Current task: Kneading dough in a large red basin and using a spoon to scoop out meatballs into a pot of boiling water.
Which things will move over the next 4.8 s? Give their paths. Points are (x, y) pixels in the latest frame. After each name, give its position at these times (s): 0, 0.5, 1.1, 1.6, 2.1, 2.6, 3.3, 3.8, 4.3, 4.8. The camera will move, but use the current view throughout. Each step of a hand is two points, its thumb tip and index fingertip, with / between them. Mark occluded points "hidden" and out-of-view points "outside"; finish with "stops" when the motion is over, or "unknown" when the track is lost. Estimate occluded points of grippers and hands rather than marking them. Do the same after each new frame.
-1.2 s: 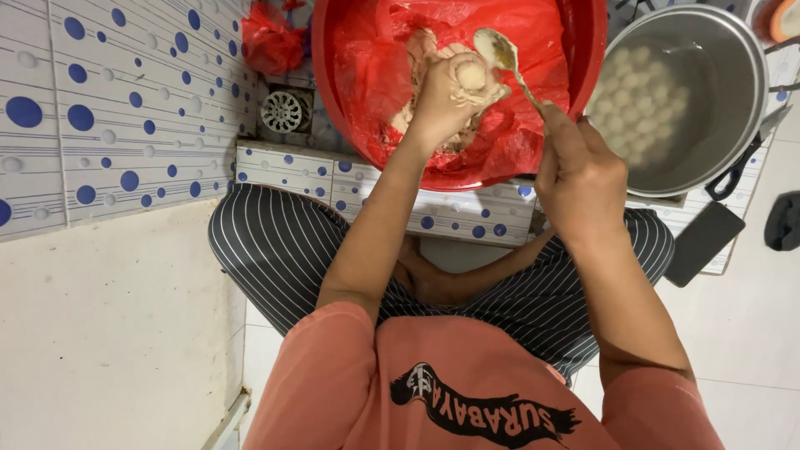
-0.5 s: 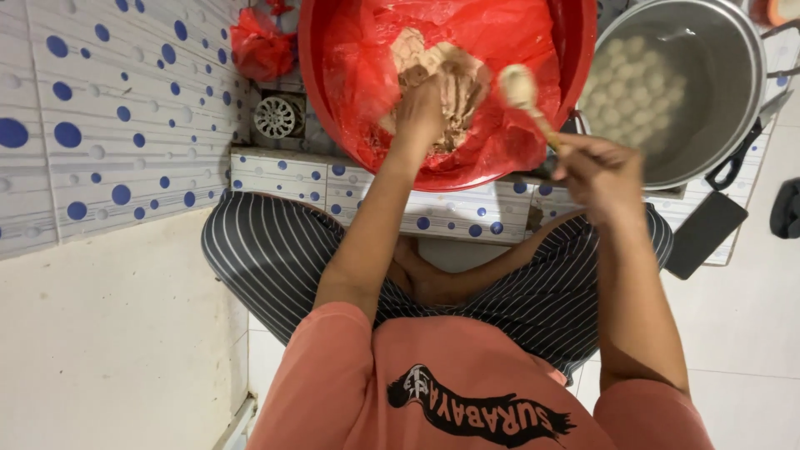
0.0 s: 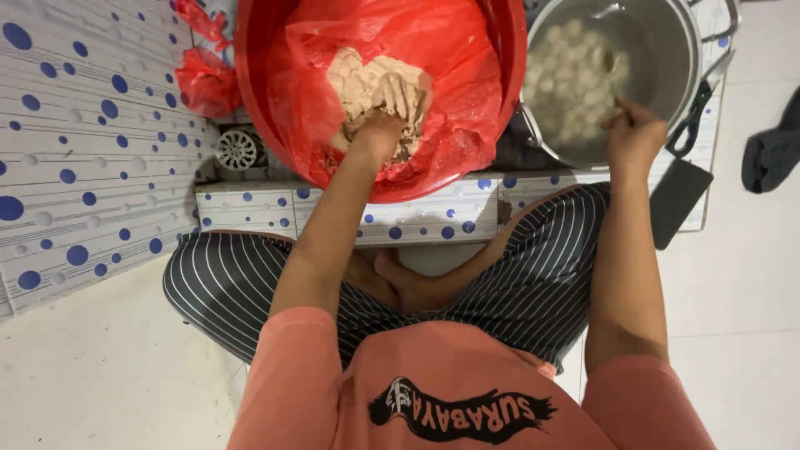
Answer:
metal spoon: (612, 82) (621, 87) (628, 88) (626, 89) (625, 87) (624, 87) (625, 86) (582, 58) (428, 82) (410, 112)
beige meatball dough: (379, 98) (382, 96) (384, 108) (379, 106) (372, 111) (369, 117) (370, 116) stops
left hand: (378, 139)/(394, 137) (389, 141)/(388, 131) (372, 78)/(371, 79) (397, 93)/(382, 84) (419, 94)/(409, 89) (394, 88)/(402, 99) (402, 85)/(393, 102) (420, 101)/(405, 97) (425, 105)/(408, 79) (420, 102)/(415, 91)
right hand: (622, 117)/(612, 102) (620, 129)/(619, 113) (624, 127)/(622, 111) (622, 126)/(620, 111) (622, 125)/(619, 112) (622, 126)/(618, 111) (623, 126)/(620, 110) (590, 112)/(589, 92) (491, 135)/(462, 112) (454, 144)/(434, 123)

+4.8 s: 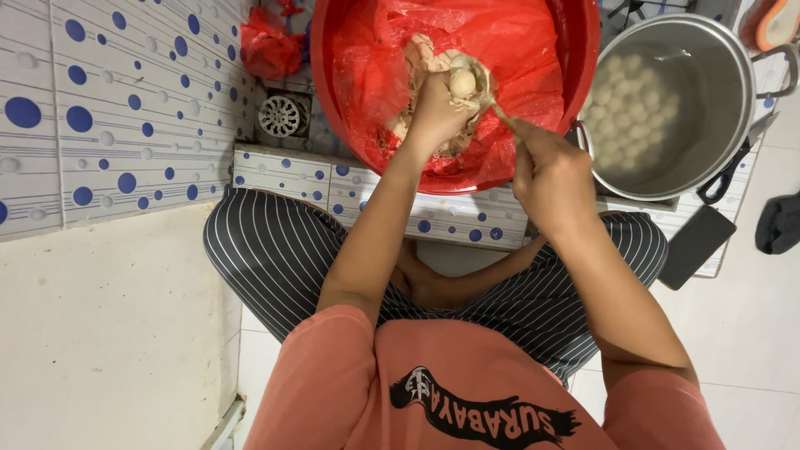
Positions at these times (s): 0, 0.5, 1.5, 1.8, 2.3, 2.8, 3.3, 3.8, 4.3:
metal spoon: (492, 104) (606, 116) (644, 137) (656, 129) (671, 134) (667, 132) (666, 133) (668, 134) (663, 96)
beige meatball dough: (438, 98) (445, 88) (456, 90) (452, 97) stops
round dough meatball: (462, 82) (590, 80) hidden hidden hidden hidden hidden hidden hidden
left hand: (491, 99)/(488, 88) (441, 114)/(451, 106) (465, 130)/(467, 105) (453, 88)/(454, 83) (470, 90)/(453, 89) (488, 109)/(488, 90) (483, 82)/(494, 98) (497, 105)/(492, 98) (501, 101)/(494, 83)
right hand: (528, 143)/(514, 119) (620, 150)/(611, 147) (655, 162)/(648, 152) (662, 163)/(657, 151) (670, 174)/(669, 158) (669, 171)/(665, 157) (668, 171)/(664, 156) (669, 173)/(667, 155) (665, 149)/(667, 132)

